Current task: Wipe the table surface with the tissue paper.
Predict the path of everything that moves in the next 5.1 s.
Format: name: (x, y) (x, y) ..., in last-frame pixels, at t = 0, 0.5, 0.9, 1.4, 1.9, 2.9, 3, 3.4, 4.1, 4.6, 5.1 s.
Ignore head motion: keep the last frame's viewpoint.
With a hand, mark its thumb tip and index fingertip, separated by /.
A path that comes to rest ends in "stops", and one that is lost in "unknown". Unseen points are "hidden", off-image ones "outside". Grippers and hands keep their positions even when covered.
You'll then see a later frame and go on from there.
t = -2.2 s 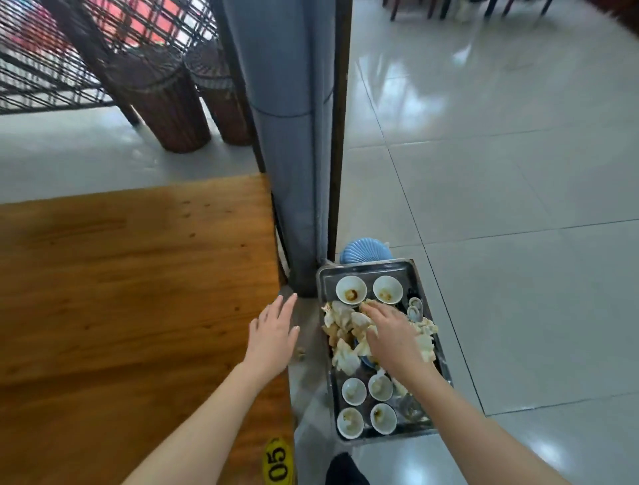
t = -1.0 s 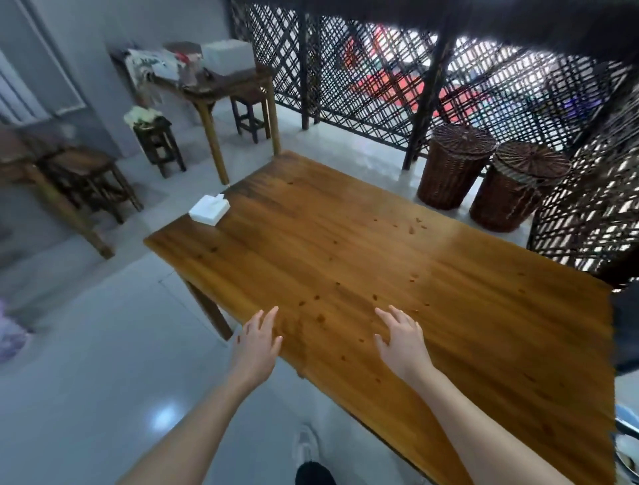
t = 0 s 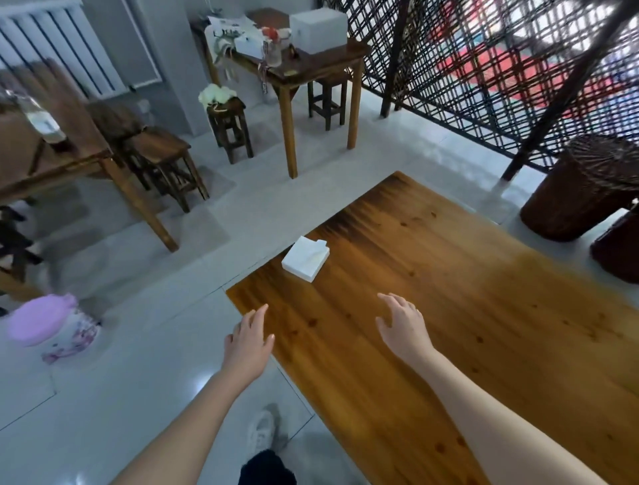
white tissue sheet: hidden hidden hidden hidden (311, 233) (354, 265) (352, 274) (351, 290) (313, 327) (314, 314) (294, 307)
left hand: (272, 330)/(263, 302) (262, 269)/(264, 238) (281, 269)/(292, 234) (294, 274)/(308, 233) (299, 271)/(308, 241) (287, 276)/(297, 234) (284, 279)/(295, 239) (268, 318)/(286, 284) (252, 322)/(270, 291) (255, 314)/(272, 286) (261, 305)/(276, 283)
right hand: (380, 318)/(380, 293) (310, 258)/(315, 245) (313, 261)/(316, 251) (310, 249)/(309, 249) (313, 242)/(310, 242) (367, 282)/(361, 268) (371, 288)/(364, 276) (362, 288)/(353, 284) (315, 337)/(321, 325) (290, 325)/(301, 307) (284, 324)/(289, 300)

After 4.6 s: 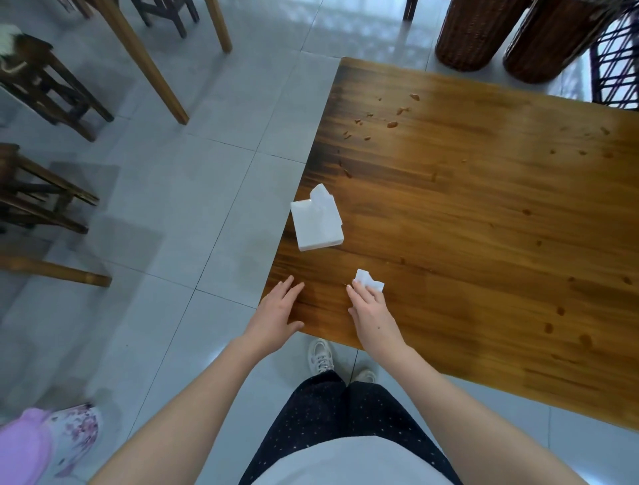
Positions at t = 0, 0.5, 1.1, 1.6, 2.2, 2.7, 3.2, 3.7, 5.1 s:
white tissue sheet: (368, 282) (343, 287) (401, 275) (332, 285) (402, 257) (366, 296) (439, 316) (360, 309) (375, 220)
left hand: (304, 320)/(301, 278) (306, 307)/(304, 273) (312, 305)/(311, 271) (304, 300)/(300, 267) (326, 296)/(325, 263) (330, 294)/(330, 267) (341, 302)/(338, 274) (312, 302)/(307, 273) (282, 196)/(289, 176)
right hand: (352, 308)/(348, 282) (344, 311)/(332, 282) (406, 294)/(399, 273) (340, 311)/(329, 289) (410, 277)/(399, 261) (368, 312)/(362, 303) (439, 327)/(432, 326) (373, 325)/(362, 312) (372, 228)/(370, 227)

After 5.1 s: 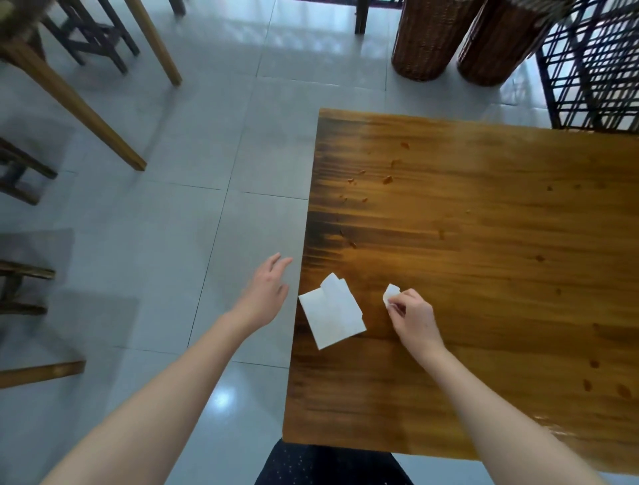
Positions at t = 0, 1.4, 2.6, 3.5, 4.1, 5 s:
white tissue sheet: (391, 295) (342, 223) (367, 172) (390, 164) (398, 166) (351, 175)
left hand: (284, 282)/(288, 256) (312, 259)/(310, 221) (337, 227)/(329, 178) (339, 213)/(328, 158) stops
right hand: (390, 305)/(387, 303) (344, 224)/(339, 218) (373, 172)/(368, 176) (396, 163)/(390, 165) (404, 163)/(400, 163) (353, 176)/(350, 177)

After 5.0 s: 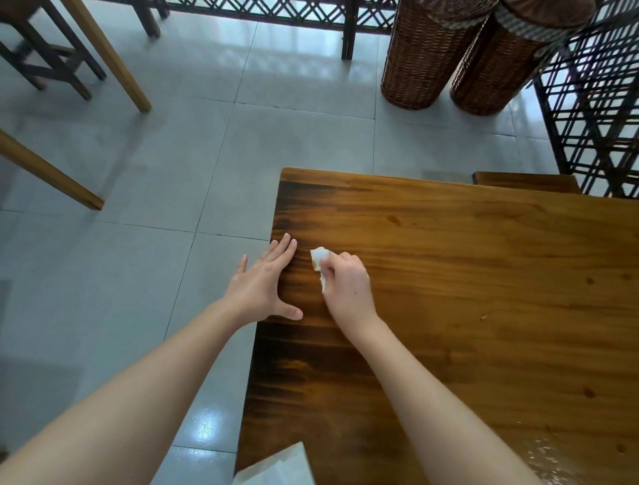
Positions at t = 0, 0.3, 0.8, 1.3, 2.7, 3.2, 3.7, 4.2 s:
white tissue sheet: (321, 264) (378, 223) (372, 234) (422, 259) (432, 377) (429, 384) (500, 326) (495, 351)
left hand: (307, 311)/(294, 236) (305, 313)/(292, 236) (306, 311)/(292, 234) (306, 311)/(292, 235) (343, 353)/(345, 290) (354, 394)/(351, 331) (394, 381)/(378, 321) (396, 396)/(373, 338)
right hand: (323, 266)/(319, 265) (385, 223)/(379, 222) (379, 235)/(373, 237) (430, 259)/(422, 257) (438, 375)/(429, 373) (437, 402)/(426, 382) (502, 334)/(502, 311) (506, 355)/(497, 341)

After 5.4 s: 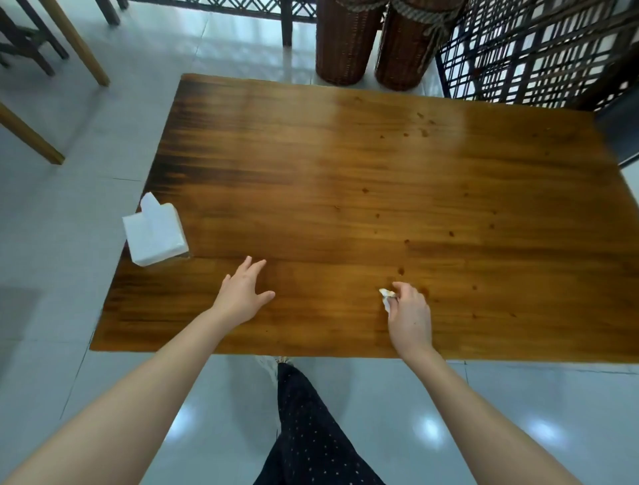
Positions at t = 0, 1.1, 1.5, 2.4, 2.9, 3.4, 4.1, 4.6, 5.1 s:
white tissue sheet: (386, 298) (366, 298) (440, 294) (434, 284) (401, 262) (386, 265) (408, 240) (371, 238) (364, 226)
left hand: (276, 290)/(262, 257) (296, 281)/(286, 254) (304, 281)/(294, 253) (315, 270)/(305, 240) (313, 246)/(300, 213) (320, 236)/(306, 205) (313, 215)/(303, 187) (302, 219)/(293, 189) (307, 213)/(300, 176)
right hand: (390, 295)/(394, 283) (370, 298)/(366, 297) (447, 294)/(446, 293) (440, 288)/(435, 287) (408, 264)/(403, 263) (392, 270)/(389, 270) (416, 245)/(412, 238) (380, 242)/(376, 239) (371, 231)/(368, 228)

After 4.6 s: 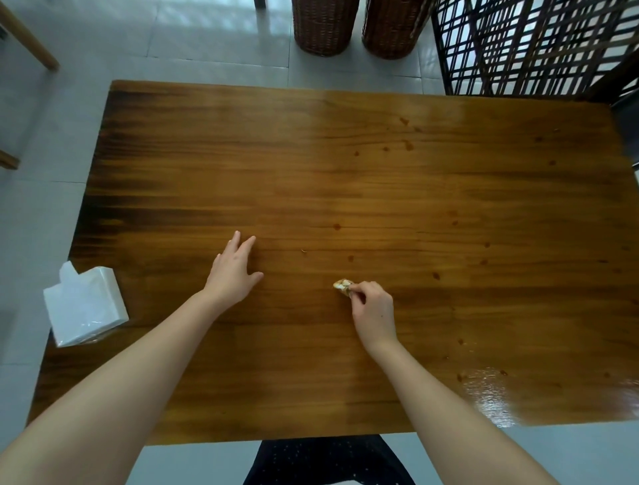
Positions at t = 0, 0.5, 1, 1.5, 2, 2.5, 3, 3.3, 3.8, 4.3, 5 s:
white tissue sheet: (343, 287) (336, 271) (290, 259) (341, 215) (329, 232) (353, 181) (351, 149) (397, 144) (358, 143) (395, 127) (394, 130)
left hand: (262, 272)/(250, 232) (268, 262)/(259, 215) (268, 260)/(264, 213) (268, 254)/(265, 207) (277, 242)/(280, 184) (307, 203)/(297, 154) (331, 188)/(326, 144) stops
right hand: (354, 292)/(349, 288) (344, 278)/(340, 273) (300, 261)/(297, 252) (350, 218)/(346, 215) (339, 236)/(335, 230) (364, 181)/(359, 180) (363, 149)/(358, 147) (408, 147)/(404, 143) (370, 144)/(364, 144) (404, 130)/(400, 126) (404, 131)/(399, 130)

